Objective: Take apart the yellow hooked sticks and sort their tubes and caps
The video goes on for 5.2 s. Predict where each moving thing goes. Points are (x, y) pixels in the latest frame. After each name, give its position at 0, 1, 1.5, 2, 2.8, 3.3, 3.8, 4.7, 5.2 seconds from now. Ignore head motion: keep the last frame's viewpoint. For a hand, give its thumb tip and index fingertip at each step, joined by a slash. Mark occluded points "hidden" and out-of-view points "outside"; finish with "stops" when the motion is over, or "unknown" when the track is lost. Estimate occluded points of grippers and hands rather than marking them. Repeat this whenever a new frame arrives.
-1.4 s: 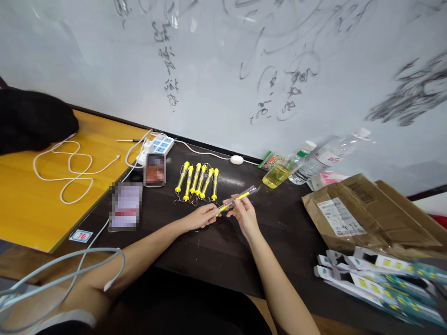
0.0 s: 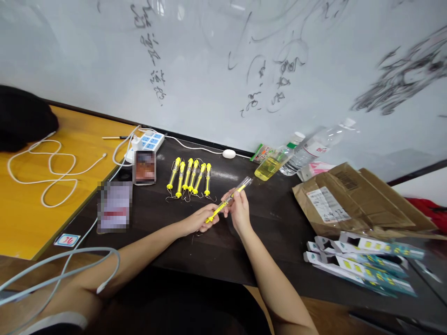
clear plastic tube: (237, 192) (242, 164) (223, 176) stops
yellow inner rod with spring: (222, 207) (215, 206) (207, 202) (204, 201) (200, 196) (201, 196) (207, 204) (211, 202) (211, 202)
small yellow threaded plug: hidden hidden hidden hidden hidden hidden (217, 193) (220, 205) (220, 205)
left hand: (218, 213)/(222, 214) (215, 208)/(222, 202) (210, 203)/(214, 195) (207, 201)/(211, 193) (203, 196)/(206, 188) (203, 196)/(206, 189) (209, 204)/(214, 197) (213, 204)/(212, 204) (212, 203)/(212, 204)
right hand: (236, 191)/(231, 193) (239, 166)/(236, 169) (221, 173)/(223, 174) (217, 176)/(223, 171) (224, 207)/(221, 206) (228, 201)/(223, 199) (216, 198)/(214, 192) (216, 205)/(215, 203) (216, 204)/(215, 203)

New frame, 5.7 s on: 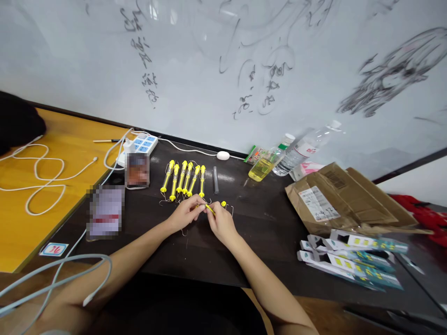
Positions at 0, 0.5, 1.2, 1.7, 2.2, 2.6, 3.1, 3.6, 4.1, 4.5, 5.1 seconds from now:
yellow inner rod with spring: (204, 206) (203, 207) (197, 196) stops
large yellow end cap: hidden hidden (220, 211) (220, 211) (220, 211) (220, 211) (220, 211) (220, 211) (221, 213) (223, 212) (232, 209)
small yellow threaded plug: (210, 209) (213, 212) (230, 198) (236, 205) (234, 206) (236, 208) (233, 206) (248, 211) (248, 211) (248, 211) hidden
metal wire loop handle: (229, 212) (229, 212) (229, 212) (229, 212) (229, 212) (229, 212) (228, 218) (210, 227) (216, 204) stops
left hand: (205, 207)/(206, 208) (202, 210)/(204, 213) (199, 197)/(201, 196) (200, 199)/(202, 197) stops
right hand: (208, 210)/(209, 213) (209, 208)/(215, 212) (231, 194)/(230, 196) (237, 207)/(239, 210) (237, 208)/(238, 209) (242, 212)/(240, 209) (232, 219)/(232, 217) (216, 234)/(215, 236) (219, 211)/(217, 213) (220, 210)/(219, 211) (230, 208)/(235, 201)

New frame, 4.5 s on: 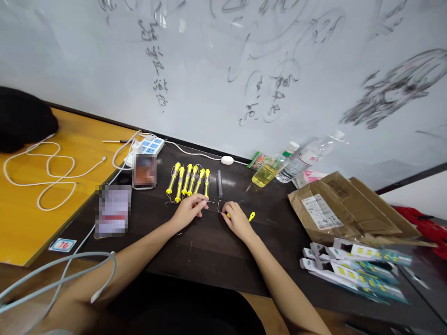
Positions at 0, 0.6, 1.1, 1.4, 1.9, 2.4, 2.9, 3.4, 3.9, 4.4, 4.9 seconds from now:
yellow inner rod with spring: (203, 200) (203, 201) (204, 201) (204, 202) (203, 202) (200, 217) (217, 209) (217, 209) (216, 207) (204, 195) (199, 200)
large yellow end cap: (228, 215) (237, 213) stops
left hand: (206, 202)/(208, 201) (207, 203)/(208, 201) (207, 204)/(209, 202) (206, 203)/(208, 201) (207, 201)/(211, 201) (210, 206)/(213, 202) (215, 212)/(216, 218) (216, 215)/(214, 221) (215, 214)/(216, 220) (210, 205)/(210, 209) (212, 204)/(208, 211)
right hand: (224, 213)/(223, 214) (234, 212)/(238, 206) (227, 213)/(225, 207) (222, 210)/(217, 208) (228, 208)/(223, 205) (208, 214)/(207, 210) (228, 199)/(224, 196) (226, 202)/(220, 199) (226, 202)/(221, 198) (204, 217)/(209, 216) (211, 213)/(213, 219)

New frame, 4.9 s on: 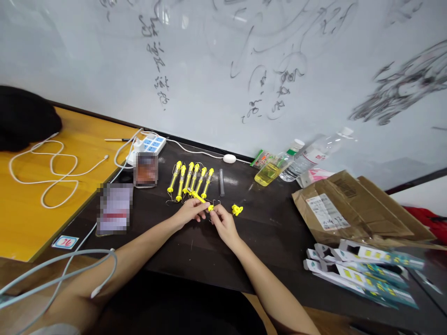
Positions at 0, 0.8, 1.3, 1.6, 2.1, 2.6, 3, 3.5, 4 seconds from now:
yellow inner rod with spring: (200, 199) (211, 210) (209, 213) (208, 211) (206, 216) (207, 219) (207, 220) (211, 216) (206, 219)
left hand: (213, 203)/(210, 210) (210, 211)/(216, 208) (213, 217)/(213, 212) (211, 214)/(208, 215) (215, 224)/(207, 220) (215, 225)/(213, 223) (215, 226)/(212, 224) (213, 220)/(211, 220) (211, 206)/(213, 219)

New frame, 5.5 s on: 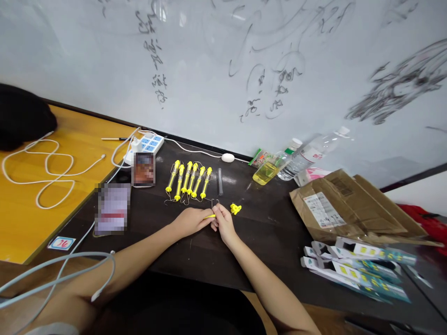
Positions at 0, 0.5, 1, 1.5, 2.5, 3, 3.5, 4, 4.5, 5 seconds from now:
yellow inner rod with spring: (211, 216) (212, 217) (212, 218) (214, 215) (193, 211) (196, 213) (203, 212) (221, 202) (211, 198) (206, 218)
right hand: (214, 207)/(216, 216) (214, 207)/(216, 217) (214, 207)/(216, 217) (217, 204)/(220, 215) (215, 199)/(220, 203) (208, 209)/(212, 203) (200, 217)/(206, 218) (216, 204)/(216, 200) (244, 208)/(244, 207) (232, 210)/(232, 212)

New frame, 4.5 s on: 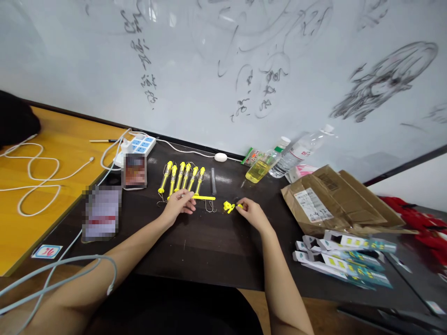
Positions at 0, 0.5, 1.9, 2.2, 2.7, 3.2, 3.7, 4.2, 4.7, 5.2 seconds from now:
yellow inner rod with spring: (203, 197) (199, 218) (215, 176) (218, 185) stops
yellow hooked stick with tube and caps: (200, 181) (200, 181) (200, 181) (199, 183) (197, 198) (186, 217) (185, 224) stops
left hand: (195, 193)/(191, 198) (200, 199)/(191, 209) (209, 225)/(201, 230) (207, 222)/(197, 228) (184, 188)/(183, 180) (199, 200)/(200, 205) (205, 215)/(206, 215) stops
right hand: (237, 206)/(237, 206) (224, 209)/(225, 211) (206, 183)/(208, 182) (196, 183)/(202, 176) (197, 198)/(201, 198) (204, 204)/(209, 215) (207, 206)/(213, 215) (209, 208)/(211, 213) (211, 207)/(212, 210) (209, 206)/(213, 214)

